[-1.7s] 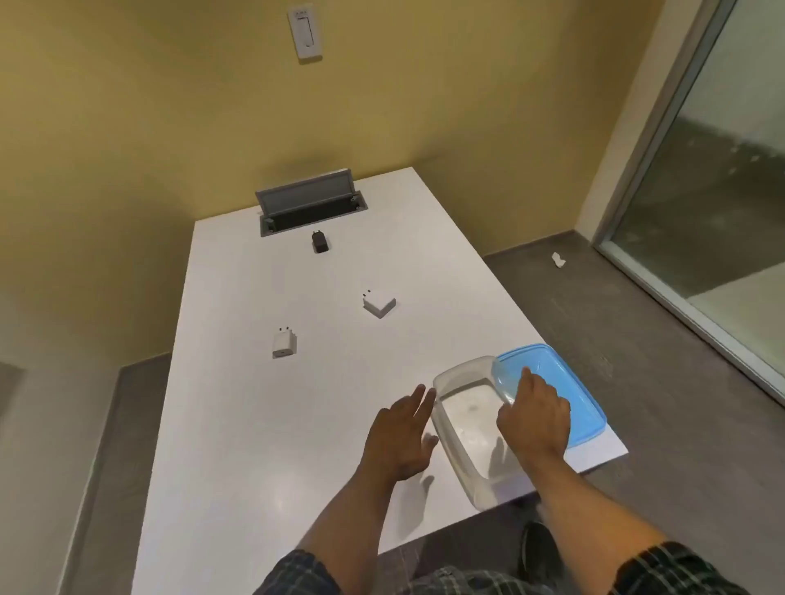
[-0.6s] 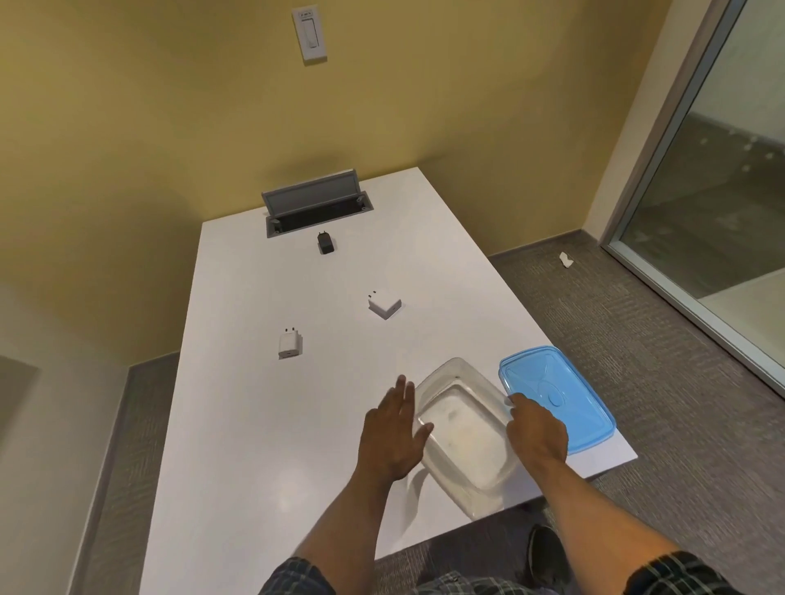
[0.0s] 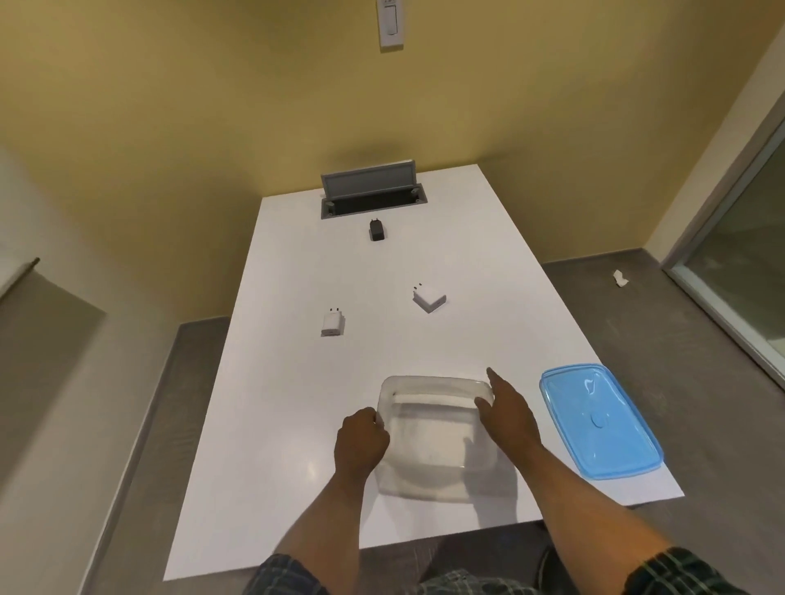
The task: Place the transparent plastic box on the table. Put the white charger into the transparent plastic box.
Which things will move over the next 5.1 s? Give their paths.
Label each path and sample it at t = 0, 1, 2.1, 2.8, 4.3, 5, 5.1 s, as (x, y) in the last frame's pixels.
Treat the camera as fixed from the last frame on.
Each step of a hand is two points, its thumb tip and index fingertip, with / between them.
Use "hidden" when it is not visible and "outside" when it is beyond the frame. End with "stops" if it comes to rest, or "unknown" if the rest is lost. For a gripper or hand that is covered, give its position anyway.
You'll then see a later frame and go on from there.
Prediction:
transparent plastic box: (435, 433) (423, 435) (415, 437) stops
small white charger: (332, 323) (332, 323) (332, 323) (332, 323) (326, 317) (347, 317) (353, 323)
left hand: (370, 428)/(376, 435) (366, 441)/(363, 457) (348, 407)/(348, 405) (344, 386)/(327, 364) (334, 383)/(321, 362) (334, 387)/(325, 370) (331, 389)/(321, 375)
right hand: (482, 400)/(486, 376) (476, 413)/(474, 404) (469, 383)/(478, 373) (388, 341)/(387, 344) (313, 325)/(335, 318) (339, 321)/(350, 306) (343, 326)/(352, 313)

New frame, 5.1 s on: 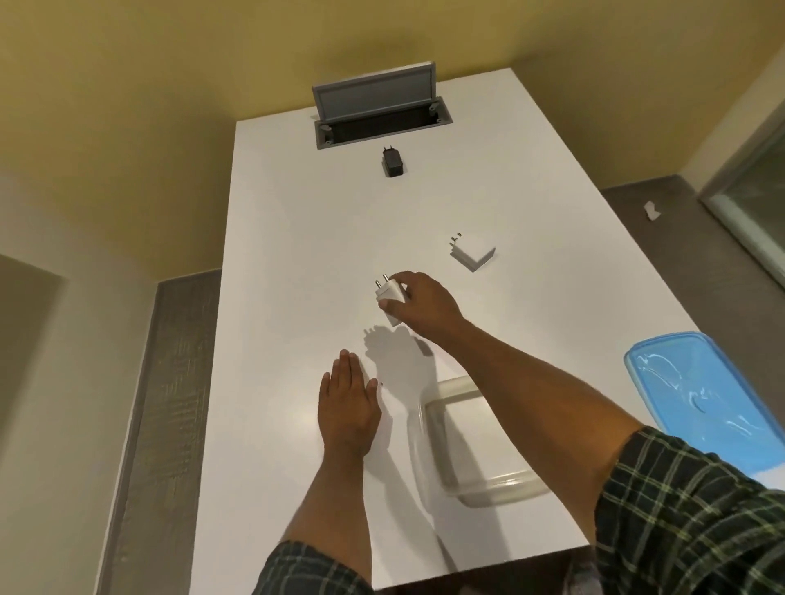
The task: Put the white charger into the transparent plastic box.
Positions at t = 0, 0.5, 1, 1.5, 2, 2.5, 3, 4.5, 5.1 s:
small white charger: (391, 296) (459, 393) (460, 443) (453, 448) (451, 447) (450, 448) stops
left hand: (367, 381)/(348, 359) (409, 464)/(376, 429) (410, 463)/(377, 427) (409, 464)/(377, 428) (409, 465)/(376, 428) (410, 464)/(377, 428) (410, 464)/(377, 428) (401, 368)/(375, 344) (394, 331)/(381, 308)
right hand: (382, 303)/(389, 282) (449, 404)/(453, 382) (455, 449)/(457, 425) (446, 445)/(451, 428) (449, 445)/(454, 428) (446, 446)/(449, 424) (444, 453)/(451, 424) (475, 294)/(479, 292) (468, 263)/(480, 245)

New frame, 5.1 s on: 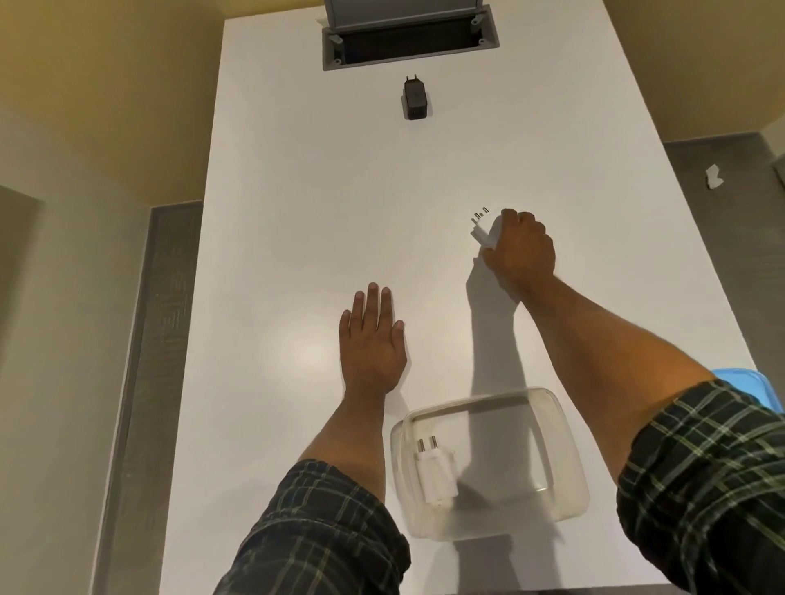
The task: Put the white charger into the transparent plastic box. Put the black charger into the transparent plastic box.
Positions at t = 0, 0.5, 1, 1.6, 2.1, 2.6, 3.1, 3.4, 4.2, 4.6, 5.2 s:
large white charger: (493, 229) (491, 229) (506, 261) (482, 393) (480, 446) (469, 445) (466, 445) (466, 449) (473, 458) stops
left hand: (394, 325)/(381, 294) (391, 320)/(379, 286) (390, 320)/(380, 289) (379, 431)/(352, 394) (385, 433)/(354, 397) (386, 432)/(354, 396) (386, 432)/(355, 396) (386, 432)/(355, 395) (385, 431)/(353, 392) (384, 391)/(366, 354) (389, 301)/(374, 274)
right hand: (491, 251)/(510, 229) (489, 240)/(511, 229) (490, 281)/(525, 261) (470, 432)/(493, 376) (469, 478)/(500, 431) (459, 474)/(494, 424) (456, 455)/(487, 420) (455, 454)/(480, 427) (450, 439)/(467, 440) (470, 351)/(472, 326) (456, 247)/(458, 216)

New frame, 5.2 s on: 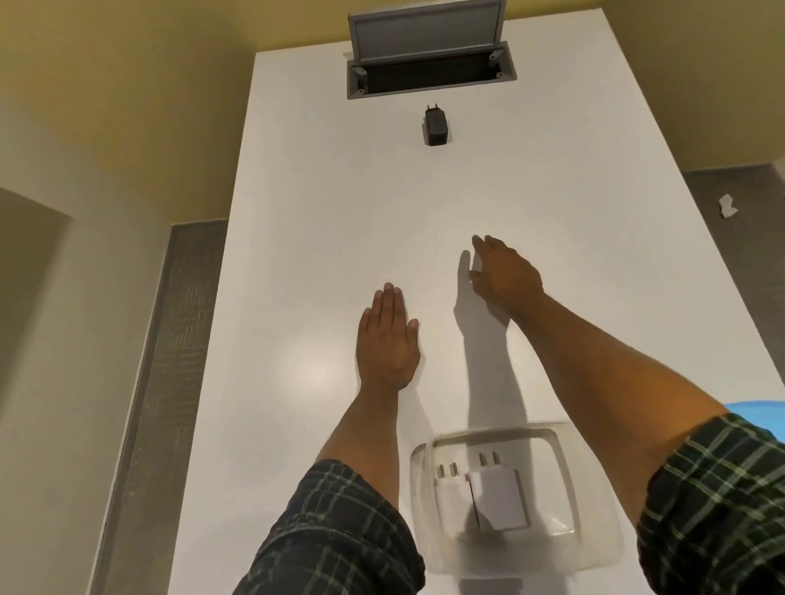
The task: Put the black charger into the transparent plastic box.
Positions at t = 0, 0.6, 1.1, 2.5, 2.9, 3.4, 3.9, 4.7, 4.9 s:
black charger: (435, 126) (435, 126) (435, 126) (464, 182) (504, 223) (511, 307) (543, 420) (537, 477) (531, 479)
left hand: (408, 320)/(393, 292) (401, 268)/(389, 242) (397, 235)/(385, 212) (396, 230)/(383, 213) (395, 274)/(383, 251) (393, 390)/(374, 361) (410, 492)/(387, 447) (410, 516)/(389, 461) (407, 514)/(388, 460)
right hand: (476, 268)/(478, 237) (472, 196)/(469, 180) (443, 198)/(445, 124) (455, 191)/(460, 191) (502, 228)/(496, 226) (514, 318)/(507, 320) (571, 434)/(539, 430) (548, 489)/(562, 470) (549, 497)/(547, 477)

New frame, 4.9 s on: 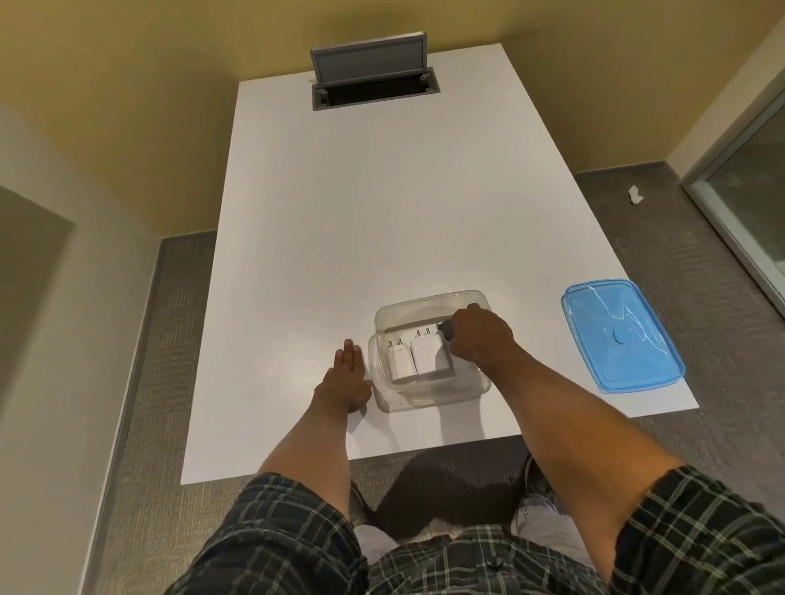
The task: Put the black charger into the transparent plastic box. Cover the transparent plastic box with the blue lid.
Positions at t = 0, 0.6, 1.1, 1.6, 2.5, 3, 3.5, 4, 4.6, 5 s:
blue plastic lid: (622, 335) (622, 335) (622, 335) (622, 335) (612, 336) (585, 293) (522, 247) (474, 242) (419, 255) (413, 308)
black charger: (448, 330) (450, 346) (462, 351) stops
left hand: (367, 382)/(352, 351) (367, 379)/(355, 346) (359, 321)/(360, 329) (495, 293)/(490, 298) (570, 353)/(581, 329) (548, 310)/(562, 290) (487, 218)/(473, 214) (430, 226)/(419, 245) (388, 274)/(385, 257) (376, 291)/(394, 275)
right hand: (456, 332)/(459, 328) (462, 356)/(460, 350) (465, 306)/(468, 311) (573, 307)/(575, 307) (596, 363)/(602, 359) (598, 317)/(607, 315) (573, 216)/(585, 213) (552, 207)/(549, 215) (473, 279)/(480, 281) (471, 281)/(475, 287)

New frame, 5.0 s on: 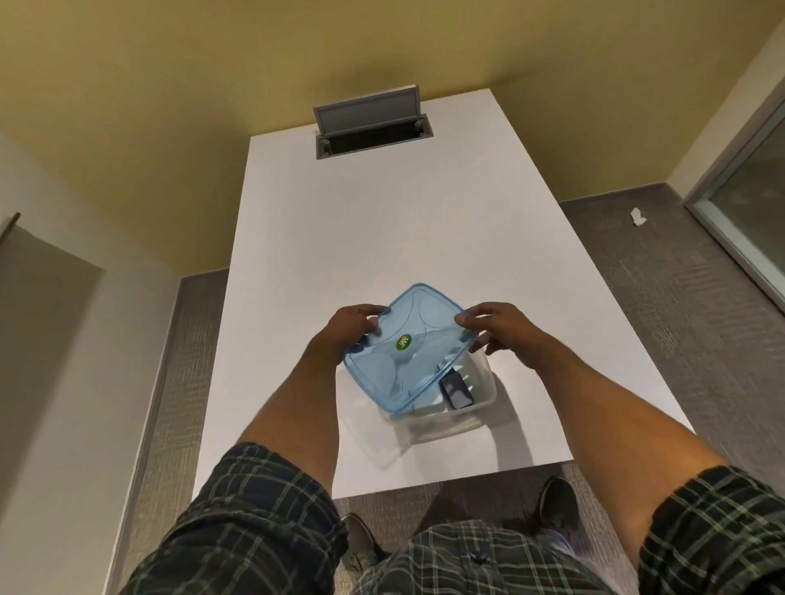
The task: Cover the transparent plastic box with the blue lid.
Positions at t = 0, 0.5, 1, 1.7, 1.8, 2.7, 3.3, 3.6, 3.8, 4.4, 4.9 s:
blue plastic lid: (408, 345) (420, 368) (425, 370) (430, 370) stops
left hand: (370, 332)/(387, 316) (396, 334)/(397, 333) (407, 341)/(405, 336) (408, 374)/(387, 353) (405, 378)/(384, 348) (402, 369)/(383, 339) (391, 426)/(385, 336) (389, 430)/(383, 332) (389, 431)/(381, 334) (389, 430)/(382, 339) (399, 402)/(383, 339)
right hand: (457, 321)/(462, 325) (464, 345)/(478, 351) (469, 348)/(487, 357) (476, 351)/(494, 363) (476, 352)/(495, 363) (484, 359)/(497, 367) (468, 375)/(456, 336) (474, 405)/(453, 331) (479, 409)/(450, 327) (483, 409)/(448, 322) (484, 409)/(454, 319)

